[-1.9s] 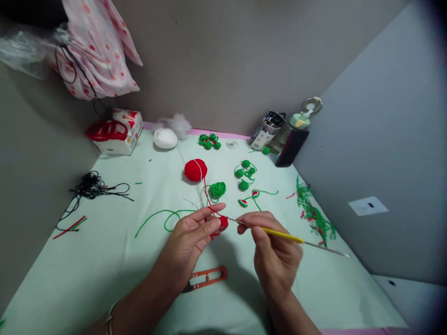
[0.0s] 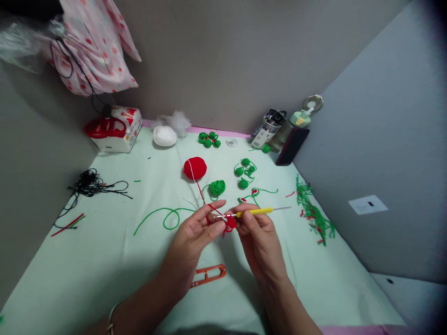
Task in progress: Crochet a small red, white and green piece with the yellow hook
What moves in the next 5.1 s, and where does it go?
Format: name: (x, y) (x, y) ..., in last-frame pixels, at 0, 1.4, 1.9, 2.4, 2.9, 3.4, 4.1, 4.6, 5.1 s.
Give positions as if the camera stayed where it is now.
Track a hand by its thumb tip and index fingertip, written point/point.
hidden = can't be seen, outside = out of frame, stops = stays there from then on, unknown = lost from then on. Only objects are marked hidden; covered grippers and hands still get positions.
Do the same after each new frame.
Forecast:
yellow-handled crochet hook: (256, 212) (278, 221) (276, 221) (274, 218) (269, 213) (267, 220) (272, 226) (253, 216) (264, 231)
small red crochet piece: (230, 223) (219, 223) (220, 224) (222, 228) (225, 231) (224, 226) (217, 222) (218, 223) (222, 225)
left hand: (228, 217)/(226, 202) (222, 218)/(221, 202) (223, 219)/(222, 203) (225, 221)/(224, 203) (228, 225)/(221, 199) (227, 222)/(210, 190) (220, 215)/(216, 193) (218, 216)/(216, 195) (222, 218)/(217, 195)
right hand: (244, 210)/(236, 209) (252, 218)/(242, 216) (250, 218)/(241, 216) (250, 217)/(241, 217) (250, 215)/(240, 218) (242, 218)/(235, 218) (244, 221)/(236, 219) (241, 215)/(229, 214) (233, 226)/(221, 222)

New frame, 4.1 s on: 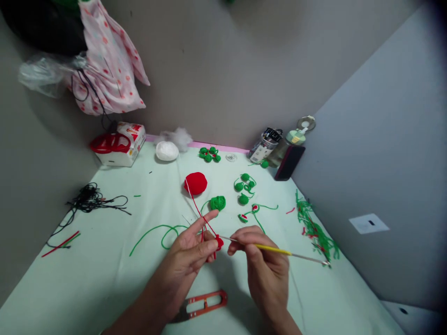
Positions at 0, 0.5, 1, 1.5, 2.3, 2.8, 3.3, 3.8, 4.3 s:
yellow-handled crochet hook: (275, 249) (255, 238) (266, 255) (266, 245) (274, 266) (265, 245) (276, 250) (277, 261) (301, 264)
small red crochet piece: (219, 243) (219, 245) (223, 246) (228, 244) (223, 244) (227, 246) (221, 244) (231, 251) (219, 265)
left hand: (222, 236)/(217, 211) (219, 237)/(217, 213) (224, 239)/(217, 213) (227, 242)/(223, 218) (220, 235)/(226, 224) (225, 242)/(223, 223) (224, 233)/(222, 221) (229, 246)/(228, 227) (225, 254)/(227, 234)
right hand: (246, 243)/(238, 241) (243, 236)/(230, 234) (235, 248)/(223, 244) (242, 240)/(233, 238) (243, 250)/(231, 243) (239, 242)/(229, 238) (249, 243)/(240, 238) (244, 247)/(236, 246) (265, 255)/(255, 258)

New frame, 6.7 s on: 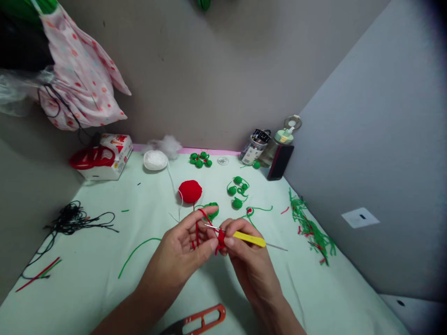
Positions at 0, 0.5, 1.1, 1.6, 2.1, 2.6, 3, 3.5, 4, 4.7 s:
yellow-handled crochet hook: (249, 239) (245, 236) (239, 234) (232, 228) (230, 225) (226, 226) (224, 226) (245, 238) (297, 310) (281, 294)
small red crochet piece: (221, 241) (220, 240) (215, 242) (210, 239) (211, 235) (207, 242) (211, 243) (220, 241) (234, 289) (211, 264)
left hand: (221, 237)/(216, 209) (216, 233)/(217, 210) (215, 243)/(217, 215) (211, 237)/(214, 215) (211, 234)/(212, 212) (207, 245)/(216, 221) (204, 257)/(220, 224) (212, 240)/(216, 214) (230, 284)/(228, 239) (209, 259)/(201, 214)
right hand: (224, 238)/(229, 238) (224, 238)/(227, 237) (215, 240)/(223, 239) (211, 237)/(219, 236) (209, 232)/(217, 231) (209, 238)/(215, 236) (214, 240)/(216, 242) (226, 240)/(231, 241) (244, 296)/(255, 290) (232, 267)/(221, 266)

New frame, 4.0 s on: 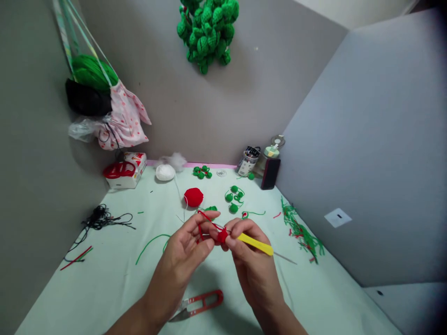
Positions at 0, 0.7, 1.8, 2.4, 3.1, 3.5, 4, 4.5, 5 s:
yellow-handled crochet hook: (255, 244) (249, 240) (218, 266) (240, 225) (239, 226) (249, 220) (223, 258) (245, 233) (238, 224)
small red crochet piece: (221, 237) (209, 231) (208, 228) (210, 227) (212, 229) (205, 227) (206, 229) (206, 231) (211, 230)
left hand: (219, 232)/(219, 214) (207, 224)/(203, 203) (206, 218)/(206, 207) (210, 221)/(211, 211) (212, 222)/(209, 206) (206, 219)/(209, 212) (211, 225)/(208, 210) (206, 222)/(206, 209) (211, 223)/(212, 212)
right hand: (226, 238)/(234, 239) (222, 230)/(215, 228) (206, 241)/(199, 228) (215, 223)/(206, 221) (218, 225)/(210, 223) (231, 218)/(224, 218) (215, 235)/(203, 223) (219, 229)/(209, 226) (222, 223)/(212, 223)

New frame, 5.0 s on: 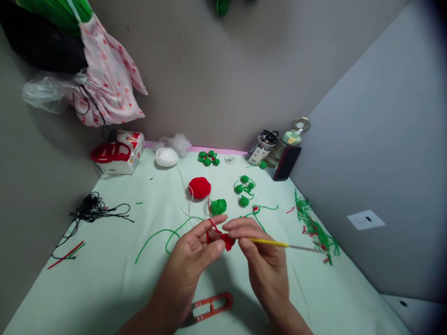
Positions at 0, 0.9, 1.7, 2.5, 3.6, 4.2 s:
yellow-handled crochet hook: (269, 242) (274, 234) (277, 268) (254, 301) (278, 256) (263, 236)
small red crochet piece: (227, 241) (223, 243) (227, 251) (230, 245) (226, 247) (225, 246)
left hand: (228, 234)/(225, 215) (224, 233)/(221, 216) (229, 237)/(225, 215) (227, 237)/(229, 221) (228, 237)/(219, 212) (224, 236)/(217, 209)
right hand: (243, 235)/(231, 237) (255, 233)/(244, 236) (241, 244)/(233, 240) (234, 254)/(221, 251) (244, 245)/(235, 243) (250, 234)/(240, 233)

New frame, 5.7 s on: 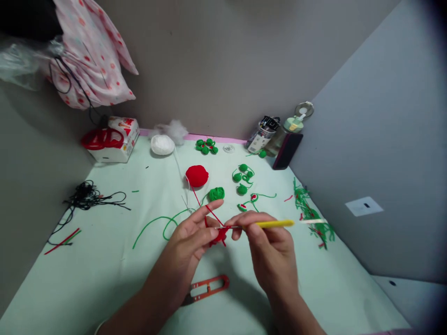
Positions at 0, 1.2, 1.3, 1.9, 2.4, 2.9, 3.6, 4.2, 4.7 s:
yellow-handled crochet hook: (274, 224) (280, 242) (277, 227) (267, 236) (328, 268) (289, 275) (270, 264) (282, 234) (269, 230)
small red crochet piece: (221, 236) (215, 230) (218, 230) (221, 232) (274, 313) (224, 240) (226, 239) (223, 233) (226, 241)
left hand: (221, 223)/(219, 199) (217, 218)/(219, 206) (218, 221)/(218, 205) (221, 224)/(213, 198) (270, 294)/(262, 230) (224, 229)/(218, 200) (229, 230)/(223, 206) (224, 226)/(212, 197) (233, 237)/(211, 195)
right hand: (246, 224)/(236, 226) (245, 231)/(236, 225) (251, 224)/(241, 226) (237, 227)/(226, 227) (304, 271)/(293, 274) (244, 252)/(228, 244) (233, 239)/(221, 234) (252, 228)/(243, 227) (248, 229)/(239, 231)

